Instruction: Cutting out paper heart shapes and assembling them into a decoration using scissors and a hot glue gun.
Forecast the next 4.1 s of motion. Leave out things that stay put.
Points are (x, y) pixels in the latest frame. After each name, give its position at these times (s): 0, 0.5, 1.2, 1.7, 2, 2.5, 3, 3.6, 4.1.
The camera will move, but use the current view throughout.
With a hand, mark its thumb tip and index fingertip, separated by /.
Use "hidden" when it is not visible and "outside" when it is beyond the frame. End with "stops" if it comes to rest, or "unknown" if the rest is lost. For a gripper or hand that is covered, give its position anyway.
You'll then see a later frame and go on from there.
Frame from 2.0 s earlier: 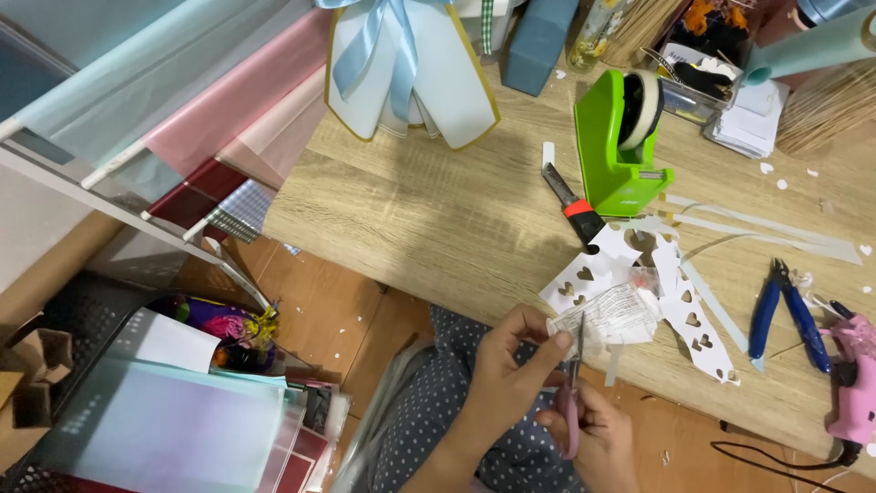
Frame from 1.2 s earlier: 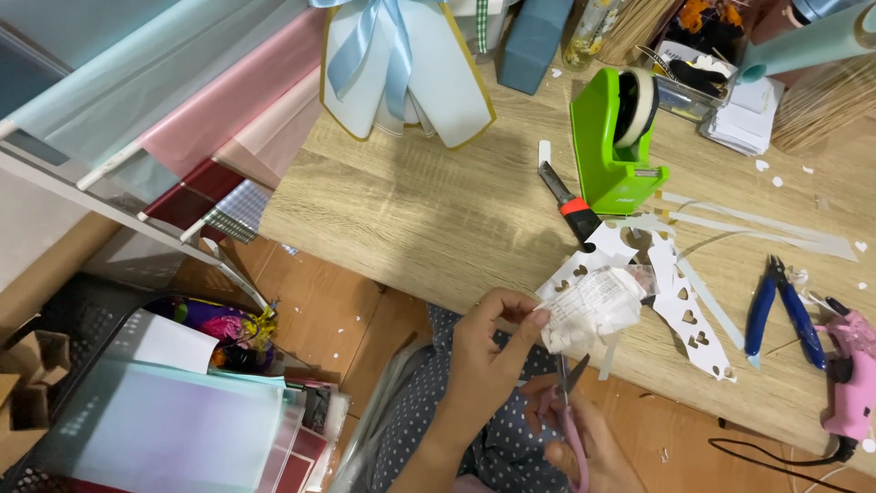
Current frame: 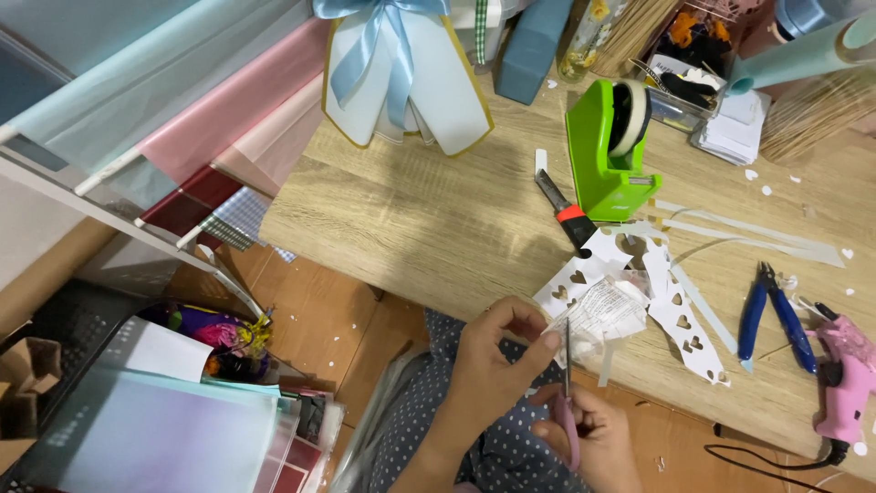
pink-handled scissors: (568, 394) (557, 404) (585, 378) (585, 382) (596, 360) (575, 337) (548, 320) (549, 313) (554, 328)
crumpled white printed paper label: (604, 314) (587, 294) (613, 299) (618, 299) (622, 275) (568, 241) (540, 230) (548, 233) (550, 249)
left hand: (554, 332)/(546, 335) (547, 312)/(541, 321) (577, 332)/(570, 338) (585, 320)/(582, 316) (594, 288)/(588, 286) (549, 263)/(545, 261) (529, 252)/(521, 256) (534, 260)/(529, 266) (537, 254)/(534, 261)
right hand: (532, 431)/(535, 406) (532, 440)/(510, 401) (550, 403)/(553, 388) (551, 398)/(553, 397) (554, 376)/(560, 372) (549, 355)/(534, 360) (513, 337)/(509, 330) (518, 337)/(523, 346) (521, 350)/(531, 357)

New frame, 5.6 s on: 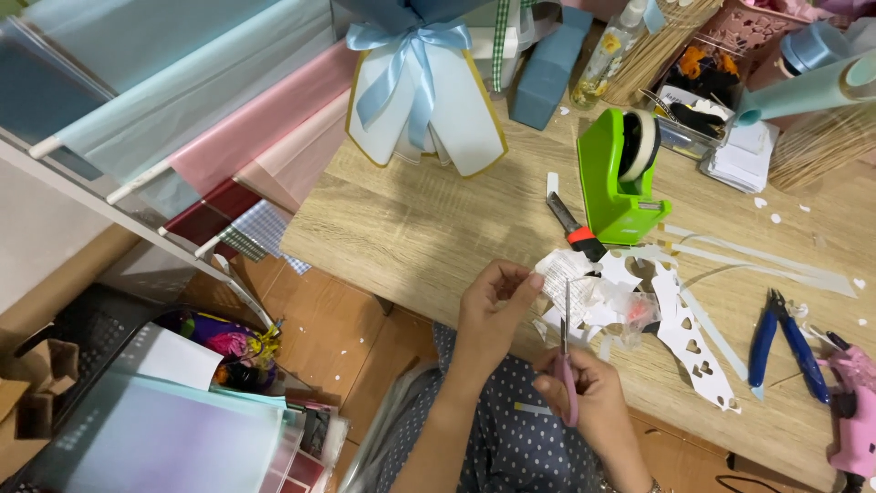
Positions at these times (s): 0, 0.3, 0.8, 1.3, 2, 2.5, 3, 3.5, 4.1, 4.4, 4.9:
pink-handled scissors: (565, 353) (554, 369) (561, 353) (563, 350) (562, 358) (561, 350) (559, 368) (549, 349) (546, 377) (612, 392) (550, 351)
crumpled white printed paper label: (571, 285) (575, 291) (576, 301) (577, 294) (583, 296) (580, 299) (575, 300) (574, 295) (554, 286) (515, 273) (456, 291)
clear plastic wrapper piece: (635, 311) (635, 311) (635, 311) (635, 311) (635, 311) (630, 307) (629, 308) (628, 306) (619, 302) (635, 311) (635, 311)
left hand: (540, 279)/(535, 285) (539, 282)/(538, 287) (545, 293)/(543, 301) (548, 292)/(546, 302) (554, 297)/(553, 306) (547, 302)/(545, 312) (542, 293)/(539, 298) (541, 291)/(540, 299) (520, 280)/(522, 283) (478, 269)/(483, 273) (436, 298)/(430, 287)
right hand: (533, 378)/(538, 373) (530, 394)/(517, 377) (529, 373)/(529, 360) (530, 369)/(539, 375) (532, 376)/(532, 363) (528, 369)/(542, 378) (528, 390)/(527, 374) (516, 366)/(525, 368) (520, 408)/(513, 391) (560, 425)/(549, 394) (549, 357)/(551, 323)

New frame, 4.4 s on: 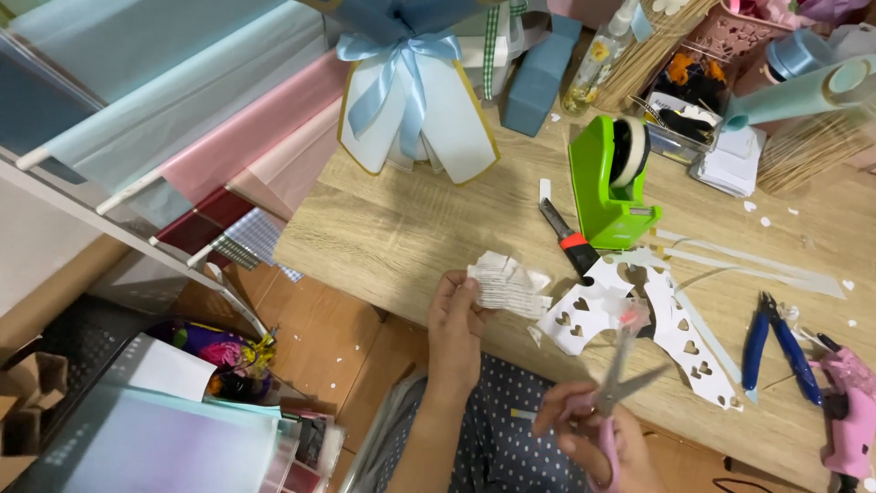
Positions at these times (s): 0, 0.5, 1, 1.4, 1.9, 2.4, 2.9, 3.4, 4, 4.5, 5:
pink-handled scissors: (606, 404) (545, 362) (581, 371) (544, 378) (554, 433) (564, 465) outside (749, 345) outside outside (817, 287)
crumpled white printed paper label: (509, 285) (451, 302) (495, 318) (522, 344) (457, 329) (442, 330) (470, 339) (564, 334) (790, 289) (798, 306) (732, 268)
left hand: (472, 281)/(476, 285) (430, 311)/(424, 299) (468, 324)/(476, 304) (512, 349)/(519, 339) (437, 317)/(437, 311) (431, 317)/(431, 310) (460, 330)/(458, 322) (555, 345)/(546, 336) (542, 339)/(551, 329) (624, 361)/(623, 348) (594, 350)/(597, 339)
right hand: (556, 438)/(544, 406) (544, 368)/(545, 334) (533, 373)/(554, 348) (521, 363)/(538, 334) (546, 453)/(547, 417) (527, 470)/(527, 437) (860, 283)/outside (678, 367)/(688, 313) (820, 293)/(866, 284) (841, 314)/outside (752, 297)/(794, 272)

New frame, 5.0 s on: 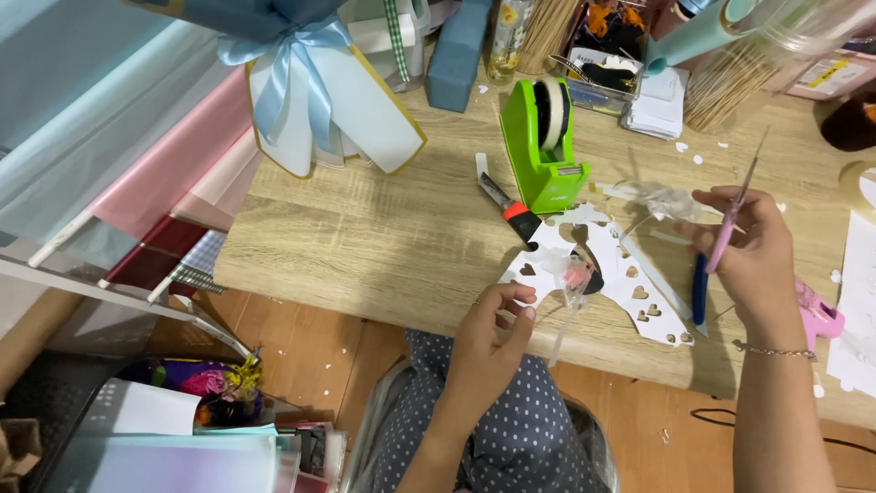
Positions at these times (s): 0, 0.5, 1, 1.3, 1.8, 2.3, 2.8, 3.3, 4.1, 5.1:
pink-handled scissors: (734, 208) (604, 284) (624, 285) (814, 271) (697, 290) (771, 323) (800, 415) (785, 412) (801, 351) (590, 370)
clear plastic wrapper piece: (572, 277) (576, 280) (584, 290) (711, 262) (604, 285) (683, 303) (708, 383) (694, 379) (545, 348) (528, 300)
narrow white tape backing strip: (558, 342) (558, 342) (558, 342) (543, 327) (517, 304) (526, 292) (647, 186) (659, 200) stops
left hand: (530, 309)/(535, 297) (550, 316)/(553, 274) (551, 318)/(541, 278) (547, 316)/(539, 275) (548, 315)/(551, 311) (534, 297)/(533, 293) (669, 210)/(673, 207) (673, 260)/(686, 219) (541, 325)/(536, 336) (516, 321)/(515, 293)
right hand: (678, 229)/(712, 198) (580, 298)/(587, 256) (591, 299)/(606, 265) (728, 269)/(771, 256) (620, 307)/(649, 282) (694, 322)/(722, 298) (724, 402)/(746, 388) (710, 396)/(732, 377) (791, 363)/(828, 341) (541, 390)/(546, 361)

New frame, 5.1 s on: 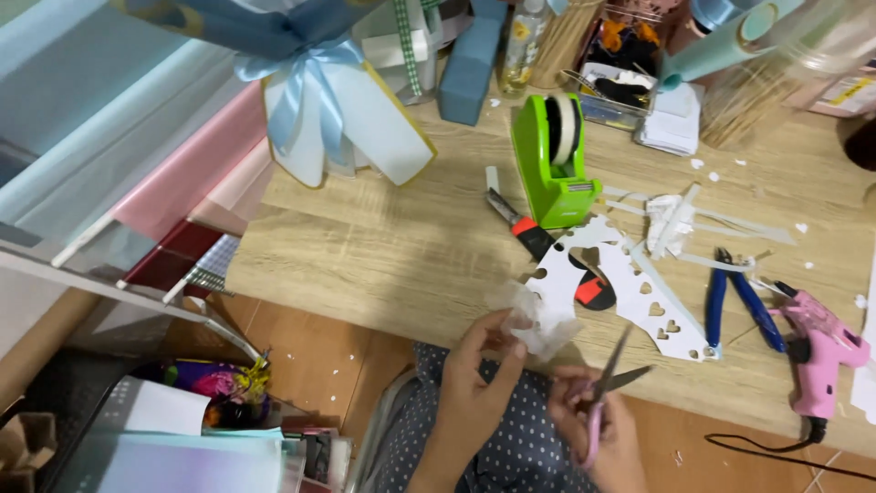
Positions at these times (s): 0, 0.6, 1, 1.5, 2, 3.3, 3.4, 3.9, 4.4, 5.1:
pink-handled scissors: (598, 394) (671, 373) (652, 394) (647, 383) (655, 396) (604, 412) (600, 415) (618, 399) (645, 382) (571, 408)
clear plastic wrapper piece: (535, 322) (580, 323) (556, 357) (545, 373) (556, 377) (550, 366) (546, 363) (557, 368) (559, 363) (527, 341)
left hand: (522, 344)/(522, 315) (463, 355)/(455, 318) (541, 383)/(545, 367) (550, 387)/(539, 348) (545, 373)/(541, 370) (530, 373)/(538, 344) (529, 371)/(536, 344) (542, 369)/(555, 354) (555, 368)/(551, 352) (513, 340)/(516, 328)
right hand: (547, 413)/(553, 383) (603, 351)/(630, 346) (577, 368)/(604, 362) (570, 400)/(583, 369) (569, 381)/(605, 355) (552, 386)/(584, 365) (546, 382)/(576, 369) (549, 375)/(588, 364) (565, 372)/(595, 352) (541, 455)/(522, 407)

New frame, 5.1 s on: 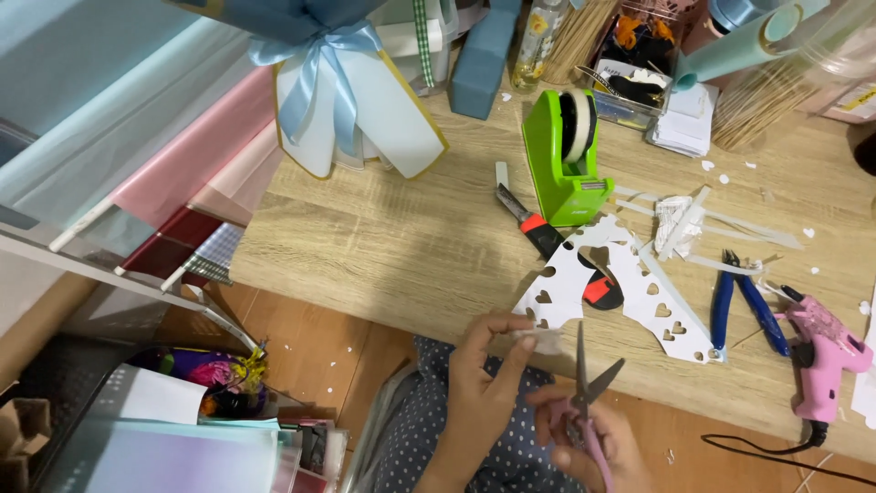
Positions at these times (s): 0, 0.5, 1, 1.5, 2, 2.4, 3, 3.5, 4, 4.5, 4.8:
pink-handled scissors: (582, 408) (559, 417) (552, 397) (554, 388) (552, 391) (559, 385) (555, 401) (554, 396) (563, 393) (561, 398) (556, 396)
clear plastic wrapper piece: (542, 340) (532, 332) (533, 331) (533, 338) (529, 336) (529, 337) (541, 351) (535, 356) (539, 352) (543, 360) (537, 359)
left hand: (527, 338)/(530, 327) (522, 340)/(520, 327) (523, 346)/(528, 354) (520, 352)/(530, 365) (519, 347)/(525, 362) (520, 354)/(520, 325) (535, 354)/(533, 361) (531, 363)/(520, 375) (539, 361)/(535, 360) (542, 365)/(536, 376) (535, 366)/(529, 379)
right hand: (551, 454)/(531, 406) (543, 461)/(514, 435) (525, 433)/(523, 417) (526, 413)/(527, 413) (519, 416)/(534, 420) (524, 408)/(532, 405) (519, 430)/(521, 403) (526, 428)/(533, 413) (532, 423)/(541, 422) (530, 423)/(544, 427) (526, 429)/(547, 433)

